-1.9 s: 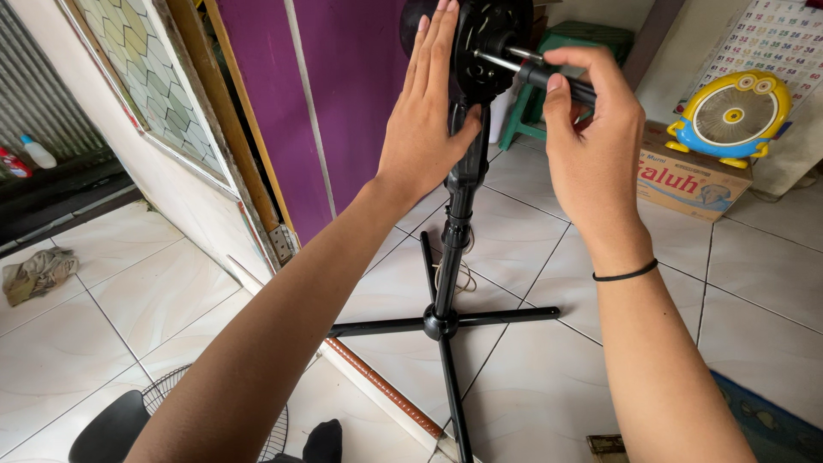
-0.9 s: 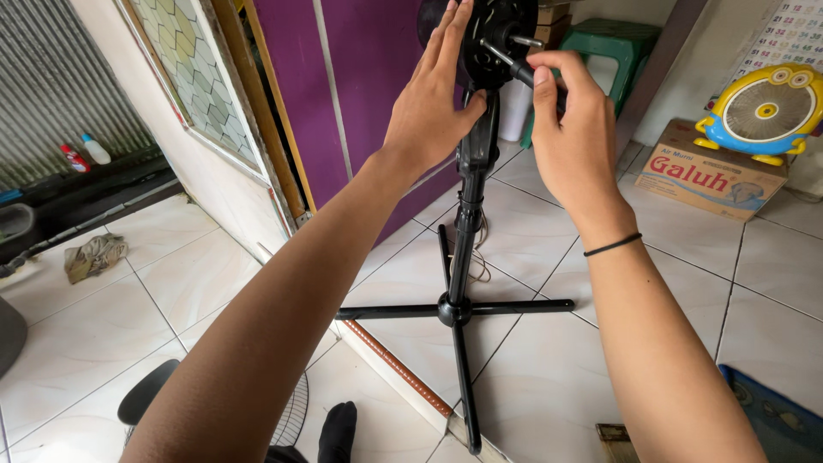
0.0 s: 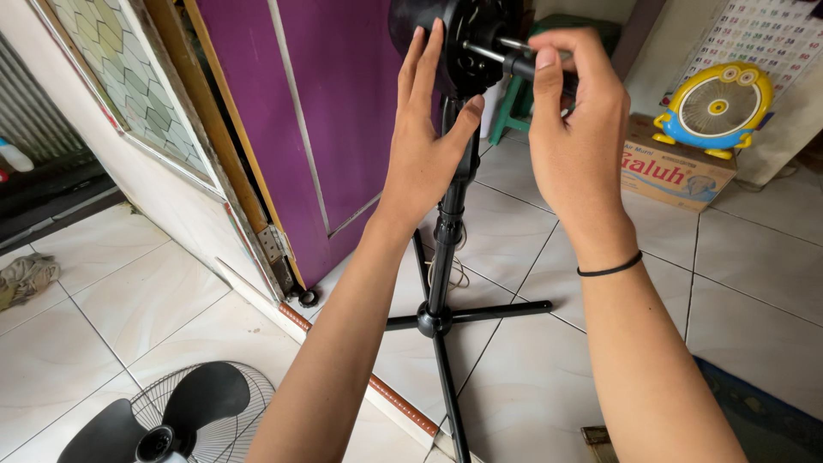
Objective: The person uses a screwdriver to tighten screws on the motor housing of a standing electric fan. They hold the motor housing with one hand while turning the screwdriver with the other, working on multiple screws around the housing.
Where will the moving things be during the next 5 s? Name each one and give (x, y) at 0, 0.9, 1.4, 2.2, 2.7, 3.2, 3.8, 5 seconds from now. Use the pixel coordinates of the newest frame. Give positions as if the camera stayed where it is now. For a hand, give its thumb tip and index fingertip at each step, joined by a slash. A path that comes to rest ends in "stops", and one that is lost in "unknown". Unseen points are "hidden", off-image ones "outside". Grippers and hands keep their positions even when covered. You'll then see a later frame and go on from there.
left hand: (479, 104)/(431, 24) (485, 118)/(429, 28) (478, 120)/(433, 30) (477, 115)/(432, 29) (478, 116)/(434, 27) (481, 117)/(429, 31) stops
right hand: (540, 50)/(533, 45) (551, 54)/(544, 59) (549, 50)/(543, 43) (546, 63)/(538, 56) (542, 53)/(535, 53) (549, 56)/(531, 62) (545, 69)/(538, 52) (516, 69)/(518, 58)

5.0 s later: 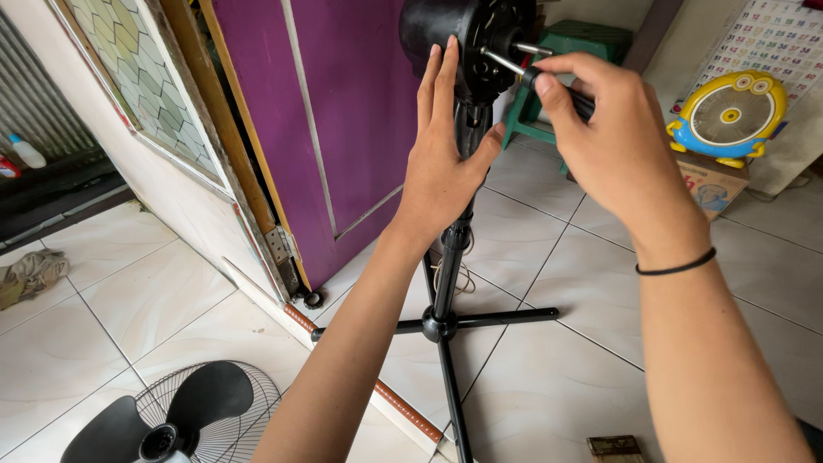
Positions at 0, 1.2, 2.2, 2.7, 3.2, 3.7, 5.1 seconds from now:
black-handled screwdriver: (535, 80) (516, 77) (498, 126) (444, 171) (453, 186) (454, 199) (483, 184)
small metal screw: (484, 50) (482, 56) (461, 94) (407, 141) (419, 160) (426, 176) hidden
left hand: (500, 131)/(445, 39) (498, 136)/(444, 43) (434, 127)/(402, 63) (336, 153)/(320, 99) (353, 145)/(340, 97) (388, 179)/(381, 144) (395, 156)/(388, 122)
right hand: (538, 79)/(539, 68) (511, 91)/(486, 63) (496, 144)/(467, 94) (442, 187)/(415, 144) (453, 194)/(432, 162) (447, 203)/(434, 175) (472, 190)/(457, 143)

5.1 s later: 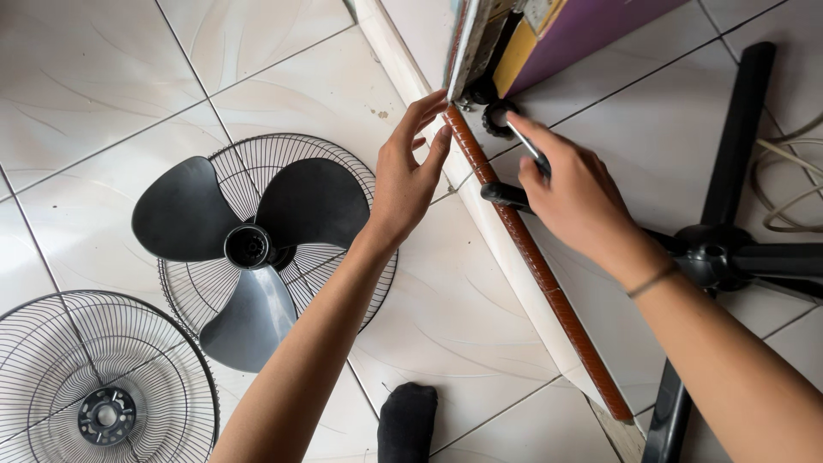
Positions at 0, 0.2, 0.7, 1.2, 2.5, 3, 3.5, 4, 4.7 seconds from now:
black-handled screwdriver: (539, 158) (610, 201) hidden hidden (613, 78) (611, 74) (613, 69) (609, 65) (613, 72)
left hand: (455, 126)/(447, 92) (448, 123)/(442, 90) (441, 135)/(434, 106) (437, 140)/(430, 116) (541, 77)/outside (544, 72)/outside (543, 74)/outside (542, 75)/outside (537, 71)/outside
right hand: (527, 164)/(515, 116) (601, 211)/(592, 150) unknown

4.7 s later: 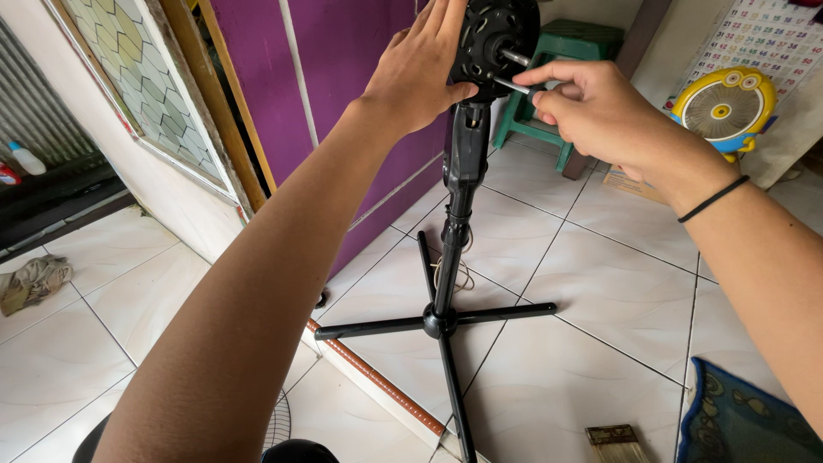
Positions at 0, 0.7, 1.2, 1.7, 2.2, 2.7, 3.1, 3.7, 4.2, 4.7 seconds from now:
black-handled screwdriver: (535, 94) (532, 91) (540, 94) (523, 88) (534, 93) (545, 78) (539, 80) (543, 80) (545, 68) (551, 75)
left hand: (470, 94)/outside (474, 93)/(468, 14) (477, 91)/(470, 15) (472, 92)/(465, 3) (483, 140)/(429, 51) (500, 122)/(438, 24) (494, 120)/(437, 28) (500, 135)/(448, 36) (499, 138)/(462, 50) (497, 130)/(470, 52)
right hand: (537, 106)/(514, 88) (538, 100)/(517, 84) (544, 81)/(531, 118) (532, 93)/(555, 91) (555, 68)/(556, 85) (567, 57)/(566, 72) (557, 78)/(558, 77) (564, 77)/(561, 65) (569, 52)/(571, 41) (566, 65)/(567, 59)

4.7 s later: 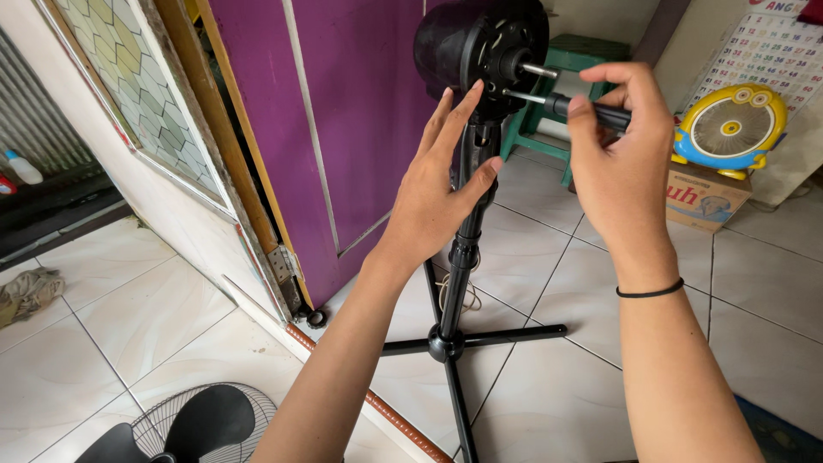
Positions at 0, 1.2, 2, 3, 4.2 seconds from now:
left hand: (505, 164)/(476, 83) (495, 159)/(471, 82) (494, 161)/(452, 69) (492, 161)/(449, 67) (495, 162)/(468, 80)

